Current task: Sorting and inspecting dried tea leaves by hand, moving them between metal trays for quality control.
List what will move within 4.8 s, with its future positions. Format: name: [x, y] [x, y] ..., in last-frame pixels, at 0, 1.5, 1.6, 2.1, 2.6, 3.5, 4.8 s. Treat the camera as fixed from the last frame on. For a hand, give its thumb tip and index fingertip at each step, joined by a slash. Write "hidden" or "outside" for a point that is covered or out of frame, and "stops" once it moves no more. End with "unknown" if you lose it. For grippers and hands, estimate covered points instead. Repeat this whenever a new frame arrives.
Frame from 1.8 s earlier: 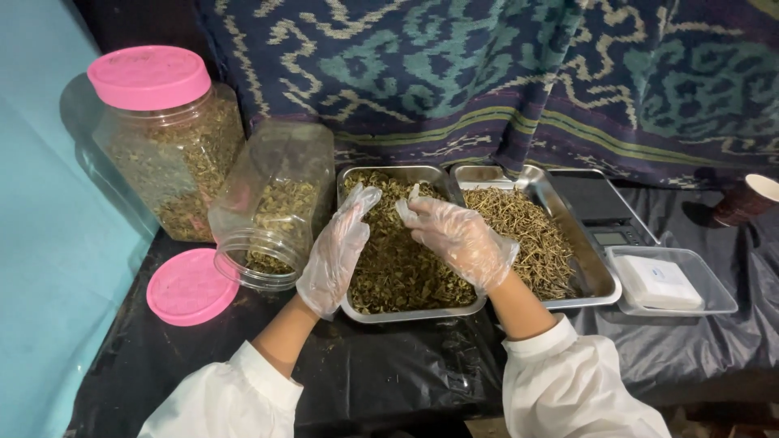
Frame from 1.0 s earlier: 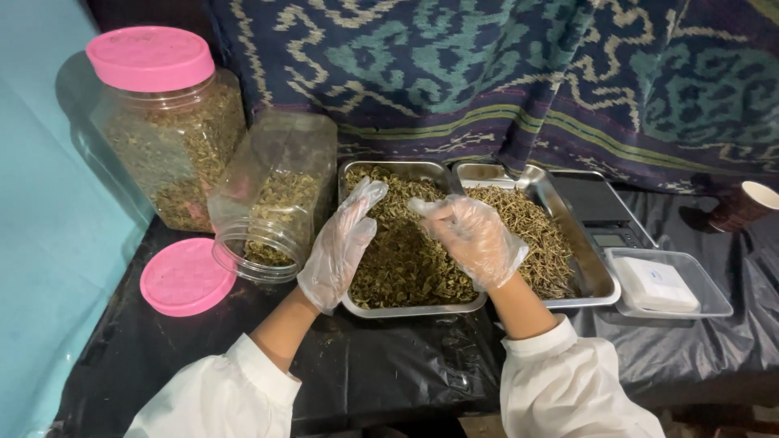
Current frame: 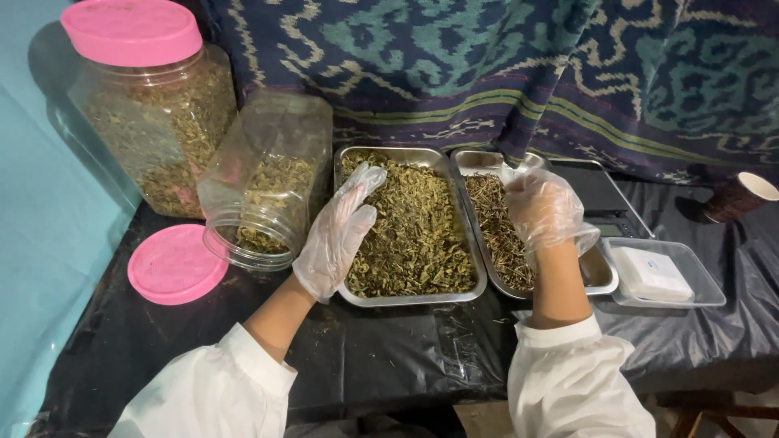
right hand: [511, 193]/[507, 195] [465, 189]/[457, 189] [443, 182]/[439, 180] [513, 180]/[512, 197] [391, 267]/[392, 253] [430, 216]/[424, 198] [516, 186]/[511, 184]

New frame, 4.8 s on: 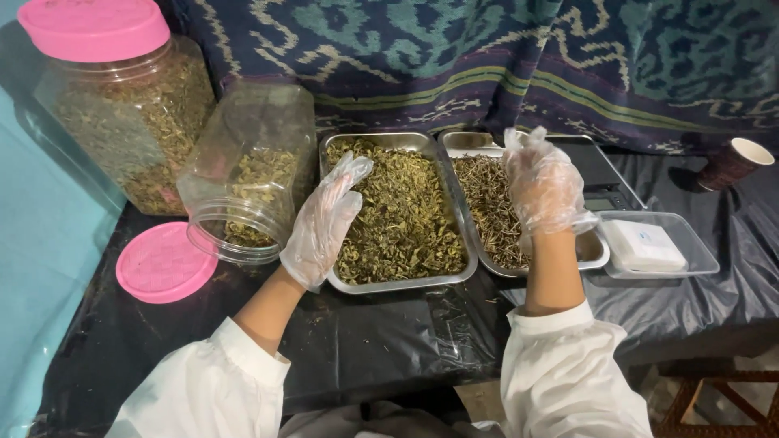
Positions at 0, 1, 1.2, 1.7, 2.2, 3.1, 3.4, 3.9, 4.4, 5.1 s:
left hand: [376, 195]/[361, 163] [376, 202]/[367, 167] [371, 201]/[362, 167] [383, 203]/[366, 168] [387, 202]/[367, 166] [384, 201]/[368, 167] [380, 200]/[367, 167] [386, 204]/[368, 169] [382, 204]/[365, 168] [389, 204]/[370, 171]
right hand: [504, 165]/[499, 164] [407, 204]/[398, 180] [384, 214]/[374, 201] [378, 254]/[383, 244] [392, 220]/[394, 212] [396, 219]/[393, 208] [403, 212]/[397, 206] [440, 197]/[432, 191] [449, 224]/[436, 218] [438, 214]/[426, 208]

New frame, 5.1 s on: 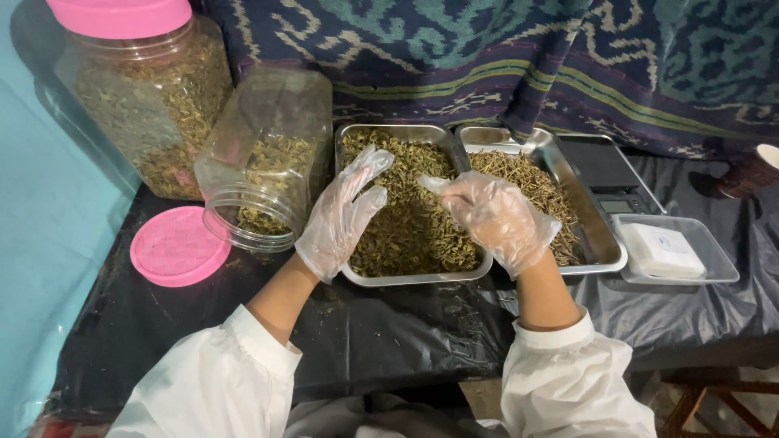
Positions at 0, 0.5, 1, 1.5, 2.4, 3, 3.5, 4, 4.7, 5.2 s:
left hand: [407, 196]/[389, 161] [406, 197]/[386, 160] [403, 195]/[386, 158] [399, 197]/[387, 157] [397, 197]/[388, 156] [394, 196]/[382, 159] [386, 188]/[379, 144] [380, 184]/[375, 147] [384, 179]/[377, 130] [404, 137]/[419, 97]
right hand: [455, 208]/[442, 201] [451, 199]/[441, 193] [466, 189]/[452, 192] [461, 184]/[447, 189] [464, 197]/[459, 183] [446, 209]/[432, 188] [423, 205]/[415, 179] [403, 262]/[407, 168] [449, 206]/[427, 198] [414, 160]/[422, 136]

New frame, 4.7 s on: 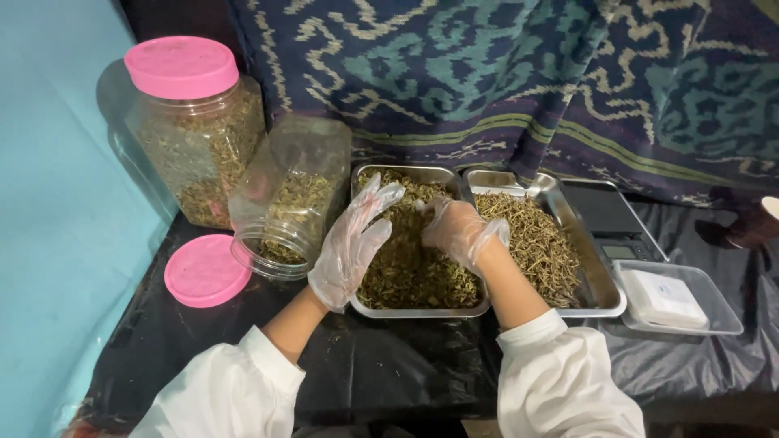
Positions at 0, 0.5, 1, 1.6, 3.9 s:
left hand: [392, 224]/[387, 182] [412, 186]/[426, 153] [384, 190]/[384, 181] [389, 190]/[388, 192] [397, 186]/[396, 200]
right hand: [453, 247]/[433, 238] [420, 206]/[429, 184] [401, 254]/[398, 208] [445, 211]/[434, 209] [491, 193]/[461, 203]

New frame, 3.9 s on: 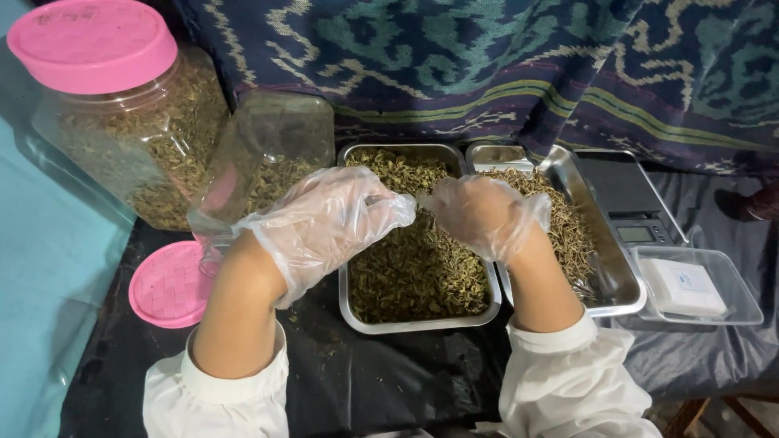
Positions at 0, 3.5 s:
left hand: [391, 207]/[389, 217] [397, 217]/[372, 240]
right hand: [511, 212]/[471, 222] [482, 212]/[447, 215]

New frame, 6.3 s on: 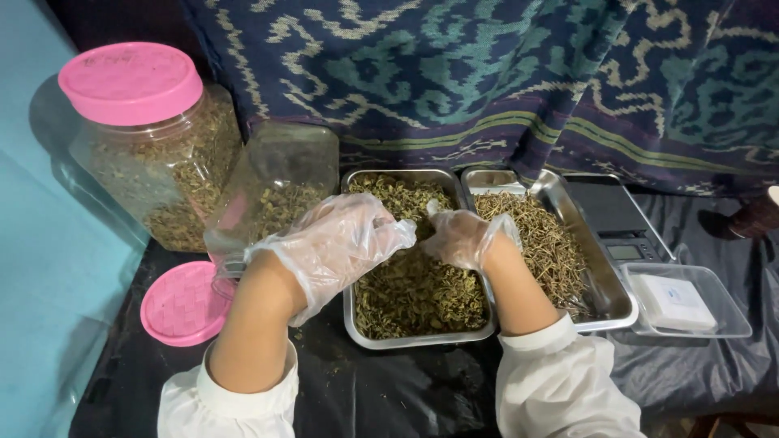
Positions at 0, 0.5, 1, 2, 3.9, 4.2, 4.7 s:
left hand: [387, 236]/[380, 249] [394, 238]/[363, 250] [398, 236]/[364, 258] [385, 238]/[374, 254] [368, 245]/[370, 250] [380, 241]/[372, 252] [387, 239]/[367, 260]
right hand: [467, 253]/[436, 250] [427, 248]/[412, 239] [436, 240]/[418, 227] [451, 225]/[422, 199] [538, 231]/[454, 229] [406, 306]/[414, 249] [469, 244]/[459, 242]

